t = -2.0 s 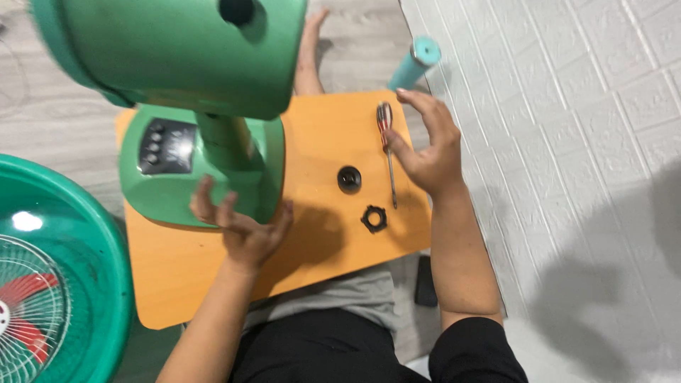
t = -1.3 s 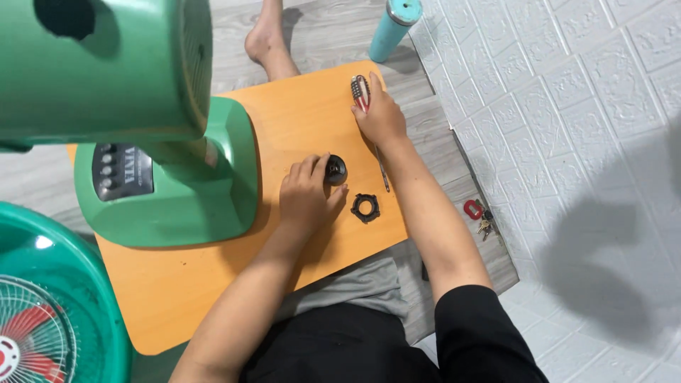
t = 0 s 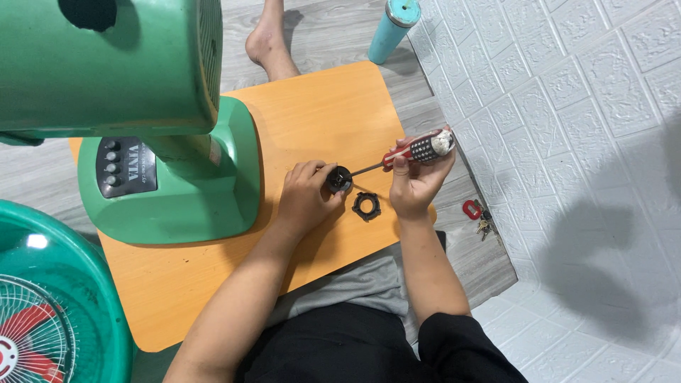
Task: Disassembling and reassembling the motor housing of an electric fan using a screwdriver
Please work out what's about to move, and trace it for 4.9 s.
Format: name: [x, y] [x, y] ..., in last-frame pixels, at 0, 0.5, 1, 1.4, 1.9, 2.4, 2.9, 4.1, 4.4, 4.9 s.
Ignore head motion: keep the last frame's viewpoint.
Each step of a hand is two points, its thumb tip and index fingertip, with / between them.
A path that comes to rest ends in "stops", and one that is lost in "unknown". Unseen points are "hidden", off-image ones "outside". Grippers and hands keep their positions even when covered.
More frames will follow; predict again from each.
screwdriver with American flag handle: [396, 161] [423, 166] [427, 171] [431, 176] [430, 176] [416, 172] [416, 179] [425, 180] [448, 173] [455, 140]
small silver screw: hidden hidden [341, 181] [341, 182] [341, 183] [336, 181] hidden [324, 170] [335, 155] [285, 122]
left hand: [339, 195]/[335, 164] [343, 189]/[338, 159] [342, 184]/[341, 174] [338, 181]/[340, 179] [339, 181]/[339, 180] [335, 179]/[334, 177] [330, 177]/[331, 173] [318, 172]/[321, 154] [309, 179]/[307, 164] [238, 127]/outside
right hand: [406, 154]/[451, 131] [438, 160]/[498, 144] [449, 169]/[504, 151] [456, 174]/[507, 158] [454, 174]/[507, 159] [432, 166]/[503, 152] [438, 172]/[491, 164] [468, 181]/[499, 172] [501, 177]/[524, 166] [525, 151]/[551, 124]

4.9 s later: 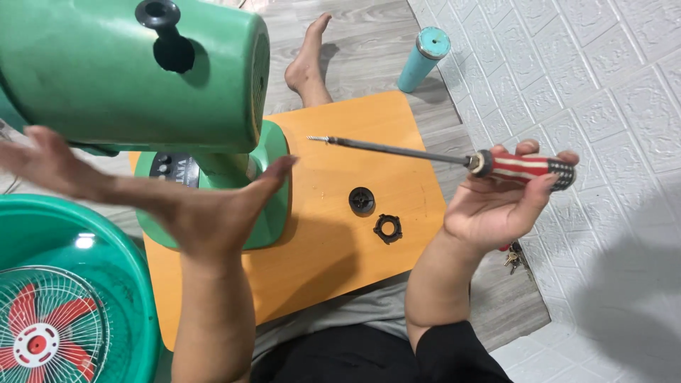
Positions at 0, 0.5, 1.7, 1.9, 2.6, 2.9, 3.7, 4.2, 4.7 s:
screwdriver with American flag handle: [479, 164] [516, 148] [471, 298] [461, 290] [447, 281] [443, 288] [449, 256] [451, 247] [444, 256]
green electric fan with motor housing: [138, 85] [145, 87] [147, 143] [149, 141] [157, 137] [158, 136] [146, 134] [149, 131] [143, 132]
small silver screw: [317, 138] [336, 105] [281, 202] [279, 193] hidden hidden hidden hidden hidden
left hand: [276, 140]/[61, 150] [272, 159]/[43, 127] [266, 224]/[48, 155] [273, 217]/[58, 157] [281, 210]/[69, 154] [283, 201]/[72, 153] [274, 208]/[64, 158] [278, 220]/[66, 164] [269, 222]/[59, 171]
right hand: [548, 178]/[577, 153] [586, 175]/[617, 143] [513, 283]/[531, 324] [519, 344]/[584, 337] [503, 333]/[578, 330] [511, 365]/[565, 340] [539, 352]/[615, 325] [526, 314]/[632, 324] [522, 338]/[630, 326]

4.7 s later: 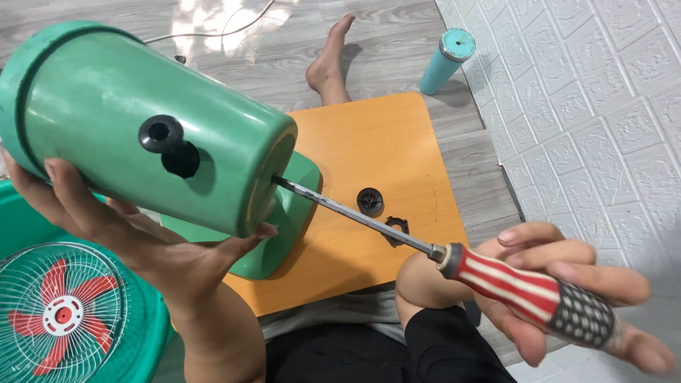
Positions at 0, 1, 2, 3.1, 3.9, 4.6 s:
screwdriver with American flag handle: [452, 261] [465, 253] [465, 242] [462, 251] [459, 250] [465, 239]
green electric fan with motor housing: [149, 133] [159, 132] [163, 132] [162, 133] [159, 134] [164, 136]
left hand: [273, 221]/[68, 171] [241, 216]/[51, 185] [240, 223]/[53, 193] [285, 201]/[129, 208] [282, 211]/[132, 212] [276, 212]/[105, 210]
right hand: [533, 350]/[654, 344] [540, 330]/[635, 334] [563, 331]/[662, 307] [562, 339]/[668, 334] [559, 332]/[653, 321] [563, 303]/[658, 301]

